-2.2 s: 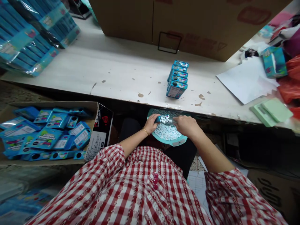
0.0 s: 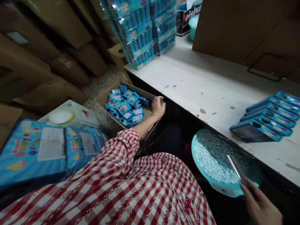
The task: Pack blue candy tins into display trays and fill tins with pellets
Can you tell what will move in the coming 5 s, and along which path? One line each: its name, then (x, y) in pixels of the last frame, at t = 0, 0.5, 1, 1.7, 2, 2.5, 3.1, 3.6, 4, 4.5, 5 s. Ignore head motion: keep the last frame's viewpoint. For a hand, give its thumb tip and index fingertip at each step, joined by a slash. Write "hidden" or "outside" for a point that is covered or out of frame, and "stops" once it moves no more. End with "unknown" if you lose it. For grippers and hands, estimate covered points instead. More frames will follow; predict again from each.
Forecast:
blue candy tin: hidden (139, 111) (174, 123) (190, 148) (197, 167) (209, 146) (213, 149) (210, 157) (206, 145) (212, 151) (212, 147)
narrow metal scoop: (237, 171) (232, 170) (228, 170) (216, 164) (216, 159) (236, 163) (242, 164) (216, 153) (247, 178) (220, 160) (232, 162)
left hand: (166, 105)/(165, 99) (144, 120)/(144, 114) (168, 117)/(180, 116) (188, 146)/(196, 141) (193, 166)/(203, 163) (205, 151)/(211, 142) (203, 151)/(215, 146) (210, 166)/(217, 152) (206, 151)/(205, 142) (215, 155)/(212, 146) (210, 152)/(213, 144)

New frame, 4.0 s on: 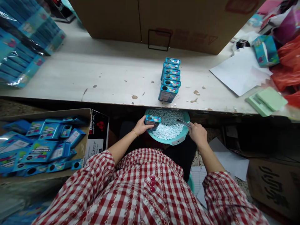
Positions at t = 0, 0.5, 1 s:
blue candy tin: (152, 122) (159, 122) (157, 119)
narrow metal scoop: (183, 122) (169, 123) (170, 120)
left hand: (154, 126)/(151, 119) (161, 124)/(158, 118) (158, 124)/(157, 117)
right hand: (189, 127)/(189, 123) (168, 124)/(168, 123) (177, 125)/(175, 120)

